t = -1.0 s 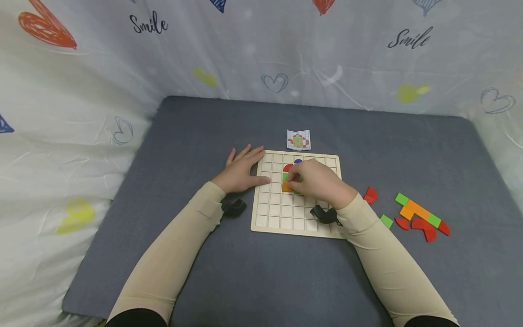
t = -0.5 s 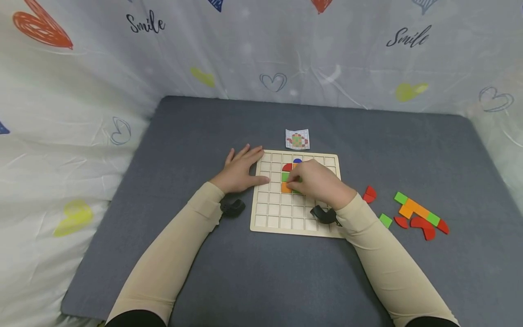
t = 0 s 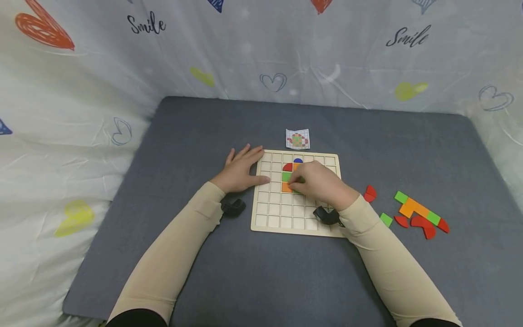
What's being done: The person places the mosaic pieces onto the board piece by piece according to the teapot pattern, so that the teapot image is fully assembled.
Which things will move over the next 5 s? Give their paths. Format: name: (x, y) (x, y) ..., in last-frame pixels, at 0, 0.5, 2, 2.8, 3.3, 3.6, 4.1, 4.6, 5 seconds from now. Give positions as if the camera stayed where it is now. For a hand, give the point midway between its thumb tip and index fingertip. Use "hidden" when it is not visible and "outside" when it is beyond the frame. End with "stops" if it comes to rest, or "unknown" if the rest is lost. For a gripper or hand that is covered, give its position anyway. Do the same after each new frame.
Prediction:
green square tile: (401, 197) (401, 197) (401, 197) (398, 198) (388, 198) (384, 198) (360, 195) (329, 196) (315, 197)
right hand: (287, 188) (303, 186) (394, 195) (397, 199) (386, 200) (383, 199) (361, 196) (331, 197) (316, 198)

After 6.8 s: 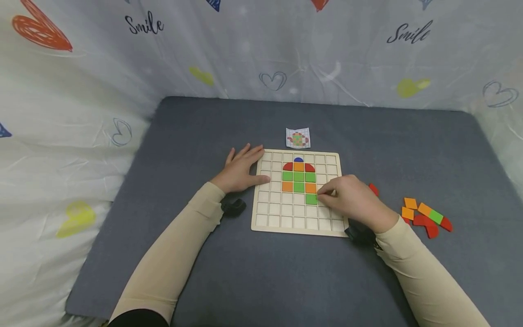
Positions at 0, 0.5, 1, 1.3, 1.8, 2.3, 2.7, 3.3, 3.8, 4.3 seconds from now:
orange square tile: (410, 203) (410, 203) (410, 203) (410, 203) (409, 203) (400, 197) (379, 193) (331, 184) (307, 191) hidden
right hand: (316, 198) (355, 190) (394, 194) (403, 199) (406, 204) (398, 199) (377, 194) (331, 186) (306, 193) unknown

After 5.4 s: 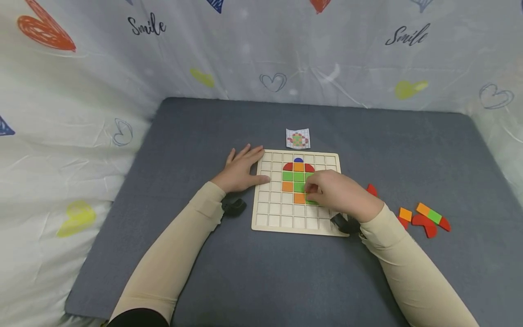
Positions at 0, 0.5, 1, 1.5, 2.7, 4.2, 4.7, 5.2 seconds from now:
green square tile: (387, 219) (387, 219) (387, 219) (385, 217) (351, 200) (287, 197) stops
right hand: (306, 197) (342, 196) (369, 207) (377, 217) (349, 201) (288, 195) (292, 197) (296, 195)

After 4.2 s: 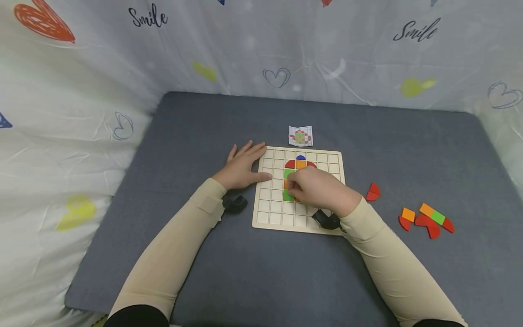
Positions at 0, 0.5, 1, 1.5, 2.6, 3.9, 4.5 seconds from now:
orange square tile: (408, 214) (408, 214) (408, 214) (408, 214) (408, 214) (385, 209) (341, 208)
right hand: (289, 194) (293, 195) (297, 194) (328, 190) (400, 200) (382, 211) (342, 212)

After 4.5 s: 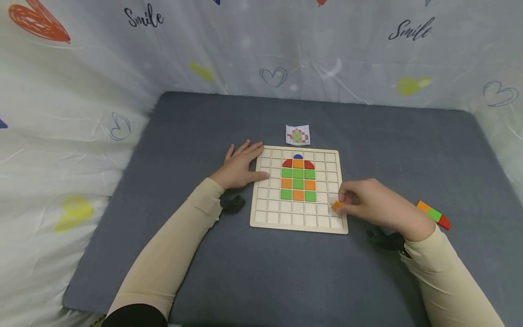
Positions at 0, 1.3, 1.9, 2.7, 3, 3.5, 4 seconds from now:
orange square tile: (337, 206) (310, 208) stops
right hand: (338, 211) (310, 209) (319, 206) (392, 202) (414, 205) (435, 212) (427, 209)

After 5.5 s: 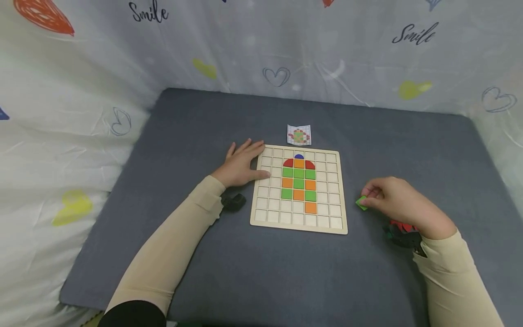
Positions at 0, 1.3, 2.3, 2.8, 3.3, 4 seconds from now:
green square tile: (361, 203) (300, 203) stops
right hand: (359, 203) (303, 204) (303, 206) (334, 198) (365, 197) (376, 199)

